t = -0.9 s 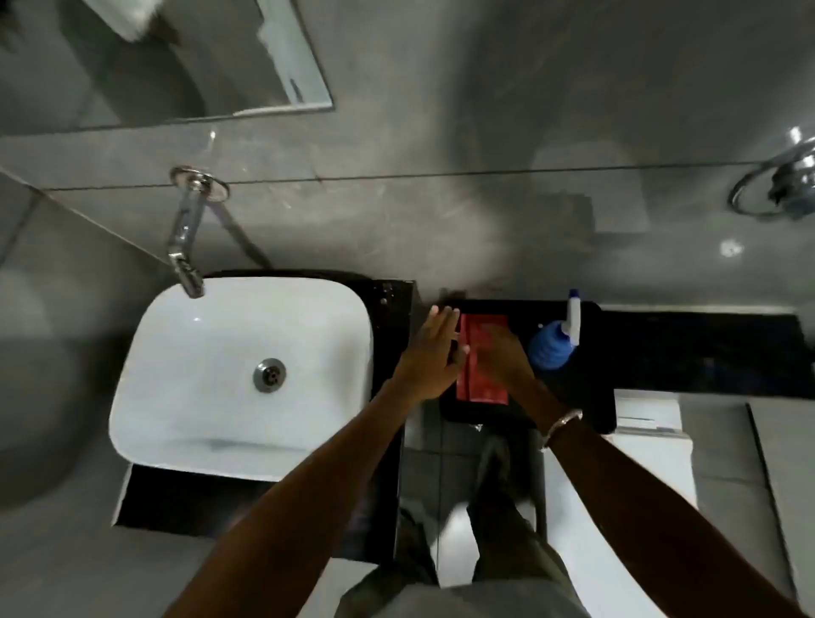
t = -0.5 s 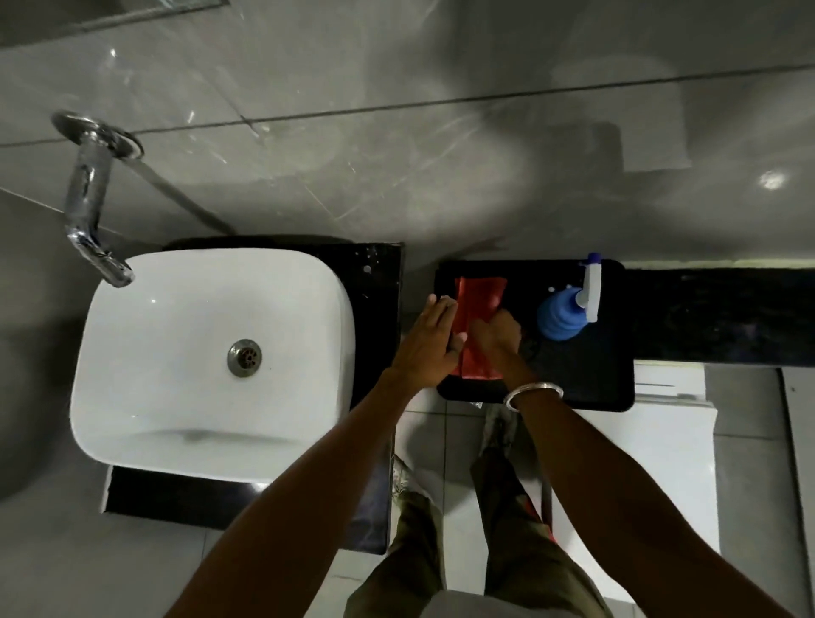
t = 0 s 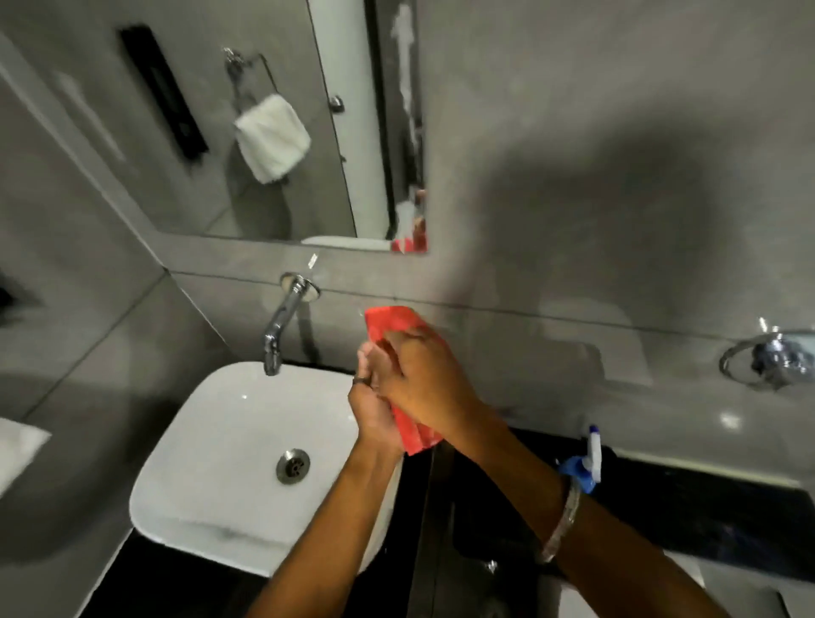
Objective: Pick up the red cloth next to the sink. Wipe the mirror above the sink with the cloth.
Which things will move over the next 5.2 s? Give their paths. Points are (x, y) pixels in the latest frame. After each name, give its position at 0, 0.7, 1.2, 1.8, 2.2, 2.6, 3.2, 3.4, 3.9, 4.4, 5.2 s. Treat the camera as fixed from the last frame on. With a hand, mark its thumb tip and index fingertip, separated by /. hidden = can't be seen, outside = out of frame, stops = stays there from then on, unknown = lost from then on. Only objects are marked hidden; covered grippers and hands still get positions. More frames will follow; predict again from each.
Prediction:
red cloth: (402, 378) outside hidden outside outside (392, 194) outside outside outside outside (28, 21)

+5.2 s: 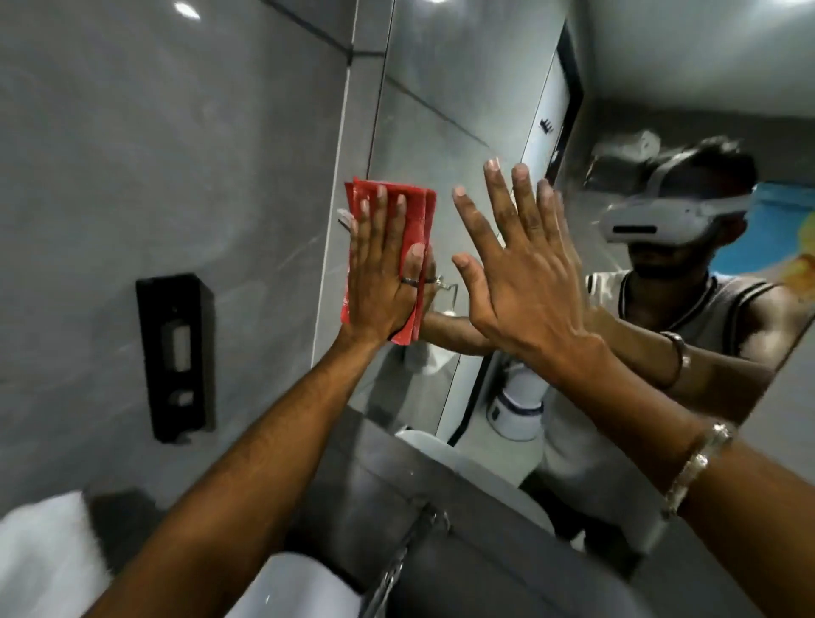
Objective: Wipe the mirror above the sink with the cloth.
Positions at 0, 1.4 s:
red cloth: (388, 260) outside
left hand: (424, 251)/(391, 205) outside
right hand: (454, 254)/(466, 186) outside

